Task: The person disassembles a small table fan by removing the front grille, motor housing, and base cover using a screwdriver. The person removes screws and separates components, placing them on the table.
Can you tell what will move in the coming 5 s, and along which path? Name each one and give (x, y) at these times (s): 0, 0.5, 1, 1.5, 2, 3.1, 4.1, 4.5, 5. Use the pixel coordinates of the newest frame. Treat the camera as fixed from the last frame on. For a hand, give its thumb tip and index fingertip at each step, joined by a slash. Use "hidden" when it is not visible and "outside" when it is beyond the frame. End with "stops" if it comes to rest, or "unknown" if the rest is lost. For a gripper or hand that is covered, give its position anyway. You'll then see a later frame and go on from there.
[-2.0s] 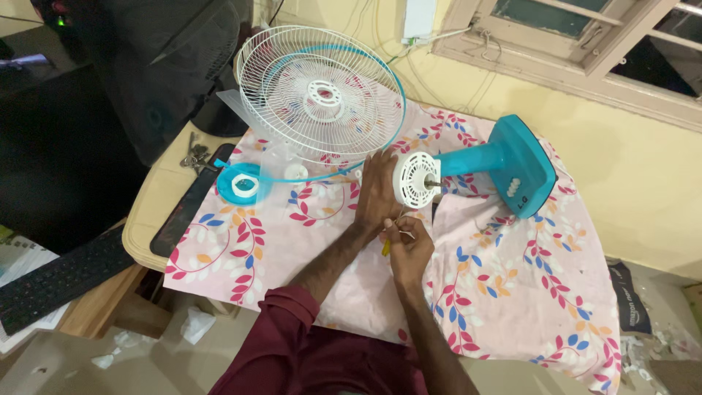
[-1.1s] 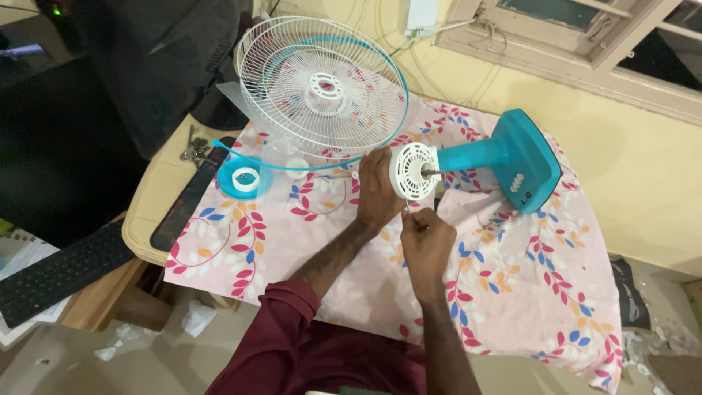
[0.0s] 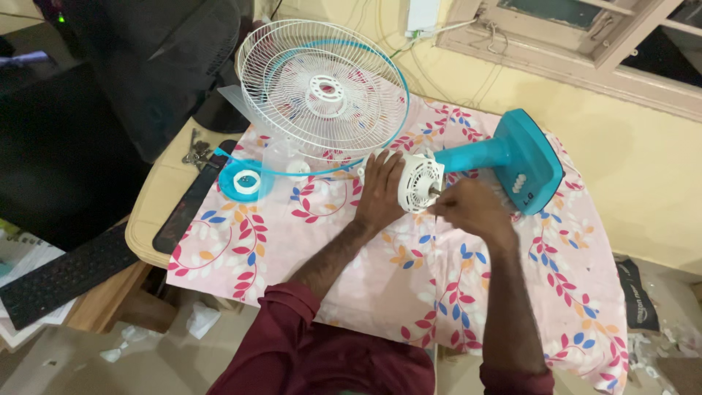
yellow-handled screwdriver: (437, 197) (443, 196) (433, 219) (431, 220) (428, 195) (426, 154) (410, 151) (414, 150) (403, 151)
round white vented motor cover: (423, 185) (414, 204) (403, 206) stops
white cylindrical motor housing: (399, 179) (401, 181) (397, 178) (394, 178) (391, 177) (388, 175) stops
left hand: (416, 195)/(401, 159) (407, 216)/(415, 174) (392, 205)/(401, 173) stops
right hand: (431, 210)/(437, 210) (426, 196)/(427, 185) (417, 209)/(420, 206) (413, 210)/(418, 208) (416, 195)/(418, 179) (420, 154)/(418, 155) (401, 154)/(402, 155) (406, 150)/(406, 153) (394, 154)/(400, 162)

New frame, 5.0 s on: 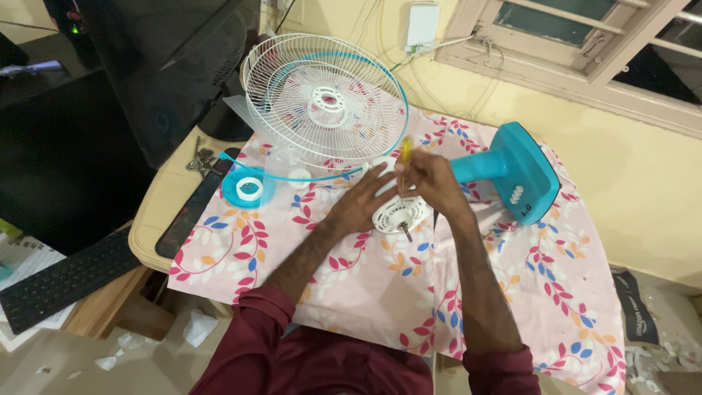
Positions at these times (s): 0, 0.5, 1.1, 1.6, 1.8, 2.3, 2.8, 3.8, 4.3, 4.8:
yellow-handled screwdriver: (405, 162) (416, 158) (402, 164) (396, 173) (396, 177) (409, 214) (409, 233) (461, 210) (412, 227) (417, 232)
left hand: (391, 213)/(402, 183) (390, 210)/(399, 183) (390, 211)/(398, 189) (387, 212)/(397, 188) (387, 212)/(398, 186) (390, 213)/(399, 183) (388, 214)/(398, 185) (391, 211)/(402, 187) (393, 217)/(394, 172) (391, 214)/(393, 169)
right hand: (396, 165)/(401, 173) (408, 160)/(408, 163) (396, 169)/(396, 171) (390, 182)/(392, 169) (391, 185)/(394, 174) (407, 215)/(404, 201) (405, 226)/(404, 215) (455, 209)/(452, 210) (392, 229)/(421, 185) (395, 230)/(428, 188)

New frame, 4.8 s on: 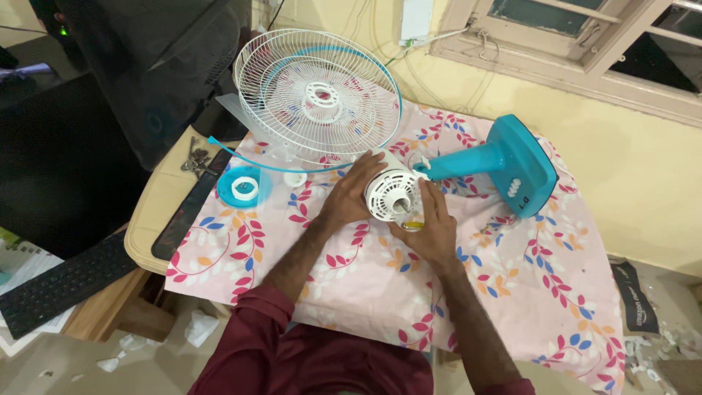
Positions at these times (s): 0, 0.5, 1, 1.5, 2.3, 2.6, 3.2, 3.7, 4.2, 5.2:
yellow-handled screwdriver: (412, 225) (458, 234) (455, 182) (322, 181) (441, 191) (440, 195) (429, 195) (443, 184) (452, 185) (460, 187)
round white vented motor cover: (394, 195) (441, 197) (408, 163) (282, 218) (276, 217) stops
white cylindrical motor housing: (386, 173) (384, 175) (383, 191) (385, 171) (386, 175) (386, 175) (391, 177) stops
grey metal fan motor: hidden (387, 184) (387, 198) (391, 186) (390, 188) (392, 189) (396, 190) (395, 190) (396, 186) (402, 187)
left hand: (387, 208)/(387, 162) (380, 208)/(377, 159) (384, 212)/(383, 168) (364, 195)/(370, 160) (382, 211)/(379, 163) (382, 215)/(381, 168) (388, 215)/(382, 171) (393, 214)/(381, 168) (394, 210)/(379, 163) (398, 213)/(386, 159)
right hand: (390, 224)/(422, 180) (422, 224)/(449, 183) (433, 167)/(424, 173) (318, 190)/(318, 176) (430, 190)/(430, 193) (441, 170)/(435, 175) (433, 168)/(420, 172) (430, 171)/(422, 171) (435, 175)/(427, 185) (443, 176)/(431, 184)

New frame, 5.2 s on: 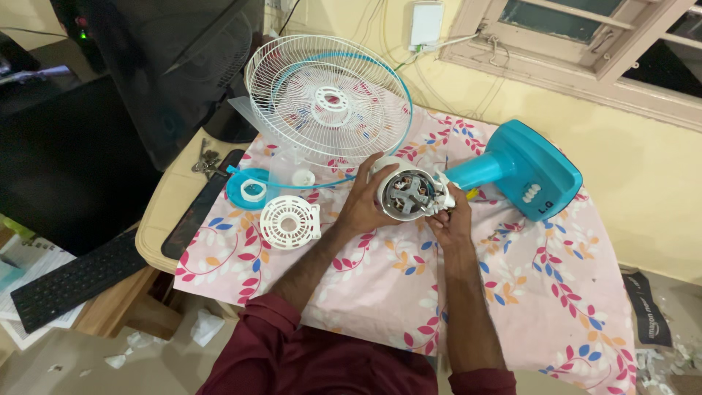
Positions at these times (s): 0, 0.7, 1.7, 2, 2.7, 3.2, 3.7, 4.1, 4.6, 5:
yellow-handled screwdriver: (469, 195) (472, 197) (478, 191) (481, 194) (495, 197) (507, 200) (478, 196) (469, 196) (466, 198) (458, 198)
white cylindrical motor housing: (404, 187) (408, 192) (408, 195) (406, 193) (393, 182) (382, 157) (339, 122) (311, 105) (326, 112) (327, 126)
grey metal fan motor: (410, 194) (428, 204) (426, 206) (430, 201) (441, 197) (473, 208) (425, 204) (407, 201) (404, 208) (403, 222)
left hand: (406, 220)/(394, 166) (398, 217)/(385, 160) (402, 222)/(384, 168) (397, 218)/(386, 161) (389, 206)/(371, 150) (389, 187)/(353, 144) (345, 152)/(295, 108) (301, 125)/(294, 81) (306, 129)/(308, 99) (388, 202)/(396, 194)
right hand: (452, 184)/(440, 191) (455, 186)/(444, 193) (461, 180)/(447, 179) (462, 183)/(451, 187) (480, 185)/(465, 187) (499, 185)/(483, 176) (463, 189)/(451, 190) (450, 192)/(442, 199) (445, 194)/(437, 200) (440, 198)/(442, 201)

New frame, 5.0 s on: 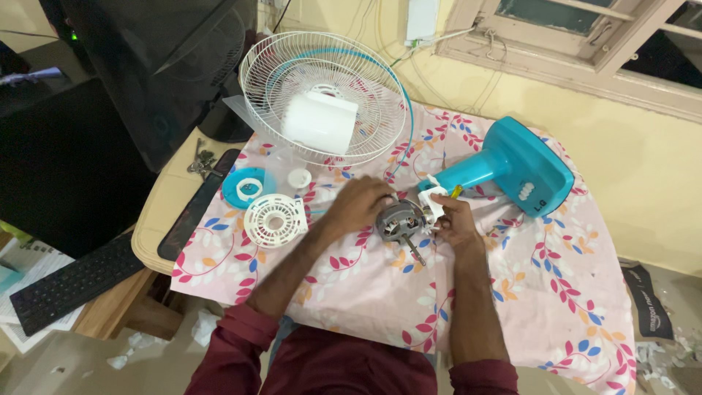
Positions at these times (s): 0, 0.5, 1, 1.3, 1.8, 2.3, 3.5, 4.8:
yellow-handled screwdriver: (454, 195) (455, 199) (459, 200) (452, 202) (452, 203) (449, 204) (442, 224) (444, 226)
left hand: (384, 201)/(391, 192) (401, 250)/(392, 188) (394, 248)/(387, 190) (390, 244)/(379, 187) (400, 247)/(378, 201) (399, 243)/(382, 192) (389, 243)/(391, 198) (389, 248)/(388, 200)
right hand: (436, 195)/(438, 198) (445, 198)/(445, 210) (449, 198)/(448, 199) (441, 201)/(436, 194) (440, 206)/(437, 196) (436, 205)/(435, 193) (431, 232)/(429, 227) (430, 237)/(429, 226)

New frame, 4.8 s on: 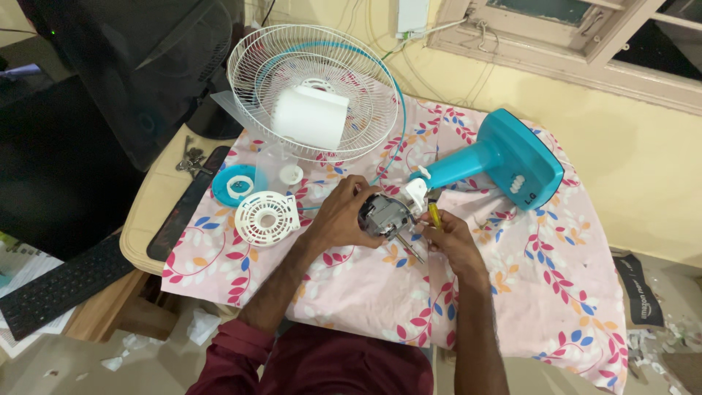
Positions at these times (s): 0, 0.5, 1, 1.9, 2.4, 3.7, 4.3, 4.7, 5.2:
yellow-handled screwdriver: (435, 218) (443, 217) (440, 220) (454, 221) (451, 222) (446, 225) (445, 224) (449, 223) (454, 219)
left hand: (381, 242)/(379, 193) (380, 244)/(380, 196) (387, 239)/(382, 195) (423, 220)/(426, 215) (422, 221)/(422, 217) (417, 223)/(423, 221) (421, 226)/(424, 224) (419, 222)/(422, 221) (417, 221)/(420, 219)
right hand: (422, 230)/(421, 219) (429, 224)/(428, 216) (426, 230)/(423, 220) (435, 219)/(431, 215) (433, 217)/(430, 214) (432, 222)/(420, 223) (432, 221)/(427, 229) stops

